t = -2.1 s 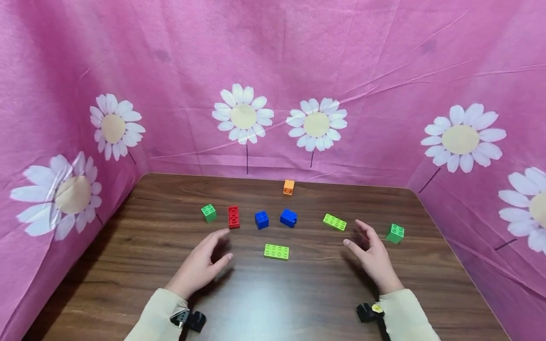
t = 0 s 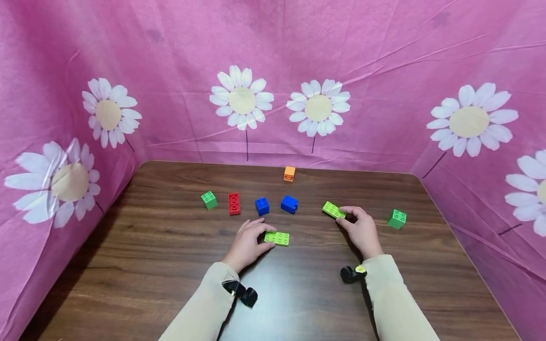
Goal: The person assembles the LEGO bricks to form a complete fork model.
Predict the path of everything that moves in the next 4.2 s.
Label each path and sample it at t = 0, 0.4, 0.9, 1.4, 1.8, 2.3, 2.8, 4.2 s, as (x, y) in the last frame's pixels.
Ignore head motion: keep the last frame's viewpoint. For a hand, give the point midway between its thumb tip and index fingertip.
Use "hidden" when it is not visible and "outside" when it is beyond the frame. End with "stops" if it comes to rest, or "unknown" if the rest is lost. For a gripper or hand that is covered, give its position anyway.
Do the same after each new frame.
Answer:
lime green flat LEGO plate: (334, 210) (334, 216) (333, 218) (332, 221) (330, 222) (327, 225) (322, 230) (318, 235)
right hand: (347, 216) (346, 219) (346, 223) (344, 224) (343, 226) (340, 230) (335, 236) (330, 239)

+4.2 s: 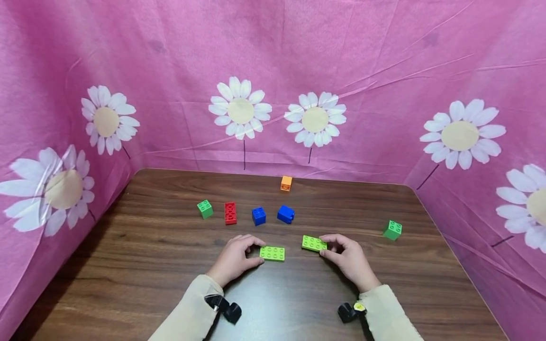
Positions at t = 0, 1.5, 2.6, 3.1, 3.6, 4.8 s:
lime green flat LEGO plate: (315, 244) (298, 255) stops
right hand: (327, 249) (309, 260) (310, 260) (309, 258) (311, 253) (308, 234)

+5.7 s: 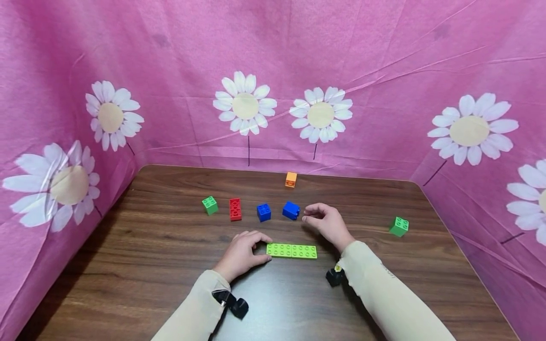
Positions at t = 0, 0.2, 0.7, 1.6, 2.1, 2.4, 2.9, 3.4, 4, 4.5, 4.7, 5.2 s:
right hand: (310, 217) (309, 216) (306, 212) (304, 209) (301, 206) (300, 204) (297, 199) (296, 193) (300, 179) (296, 182) (296, 186) (301, 187)

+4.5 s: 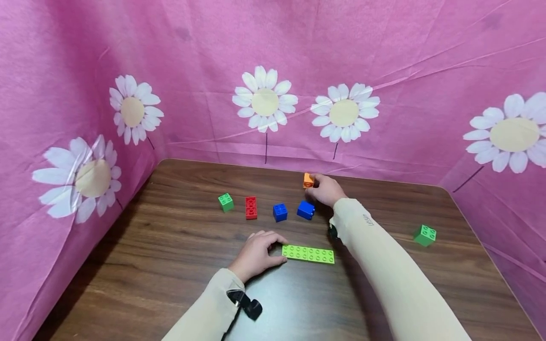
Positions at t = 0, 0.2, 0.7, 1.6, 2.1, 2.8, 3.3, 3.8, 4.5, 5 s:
orange square LEGO brick: (309, 180) (310, 185) (315, 189) (321, 194) (321, 200) (320, 214) (317, 229) (309, 246) (311, 250) (311, 250)
right hand: (315, 183) (314, 187) (320, 188) (327, 195) (327, 200) (326, 215) (324, 231) (314, 250) (315, 254) (316, 255)

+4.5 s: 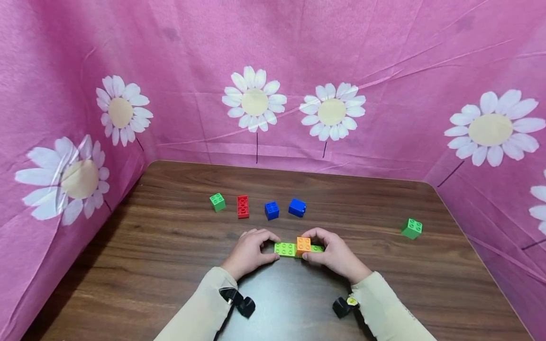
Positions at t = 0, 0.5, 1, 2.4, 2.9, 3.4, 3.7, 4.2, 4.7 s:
right hand: (307, 250) (308, 251) (306, 251) (301, 256) (306, 253) (316, 241) (321, 236) (326, 233) (325, 232)

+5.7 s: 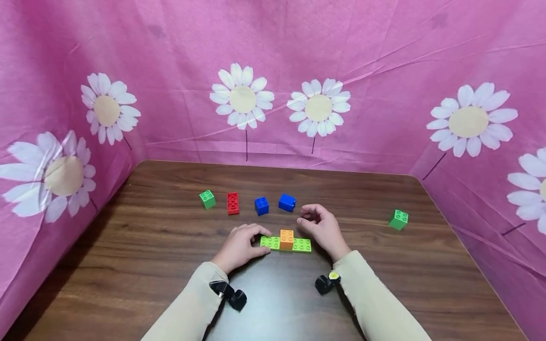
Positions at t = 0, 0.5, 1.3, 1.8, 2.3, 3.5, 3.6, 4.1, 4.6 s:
blue square LEGO brick: (287, 203) (287, 203) (288, 202) (290, 201) (295, 212) (304, 234) (306, 236) stops
right hand: (306, 217) (300, 207) (298, 203) (300, 202) (302, 208) (309, 232) (310, 234) (308, 239) (305, 242)

